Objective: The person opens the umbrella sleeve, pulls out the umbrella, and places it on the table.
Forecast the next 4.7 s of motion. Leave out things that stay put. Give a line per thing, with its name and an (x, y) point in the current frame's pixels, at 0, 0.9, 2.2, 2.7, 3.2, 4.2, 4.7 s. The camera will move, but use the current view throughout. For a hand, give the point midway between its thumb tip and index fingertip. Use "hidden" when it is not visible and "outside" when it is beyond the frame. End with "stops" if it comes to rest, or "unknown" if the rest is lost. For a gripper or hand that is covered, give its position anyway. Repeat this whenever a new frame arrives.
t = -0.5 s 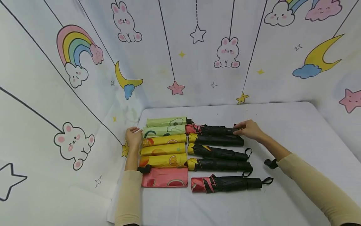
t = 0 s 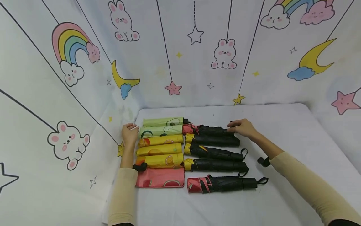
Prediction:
black folded umbrella with yellow tip: (186, 121) (186, 121) (186, 121) (184, 121) (184, 120) (179, 116) (178, 115)
left hand: (135, 126) (140, 122) (142, 122) (142, 123) (141, 123) stops
right hand: (230, 128) (205, 119) (187, 121) (187, 121) (187, 120) (181, 113) (182, 113)

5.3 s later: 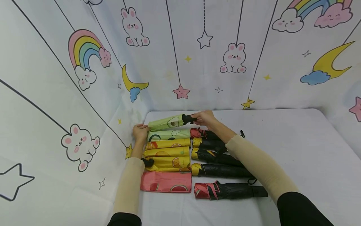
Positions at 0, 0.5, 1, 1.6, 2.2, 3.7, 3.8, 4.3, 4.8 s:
black folded umbrella with yellow tip: (187, 119) (188, 118) (191, 117) (194, 117) (199, 118) (207, 120) (208, 120) (211, 121) (216, 122)
right hand: (193, 115) (196, 114) (202, 113) (207, 112) (214, 113) (230, 115) (231, 116) (236, 117) (241, 119)

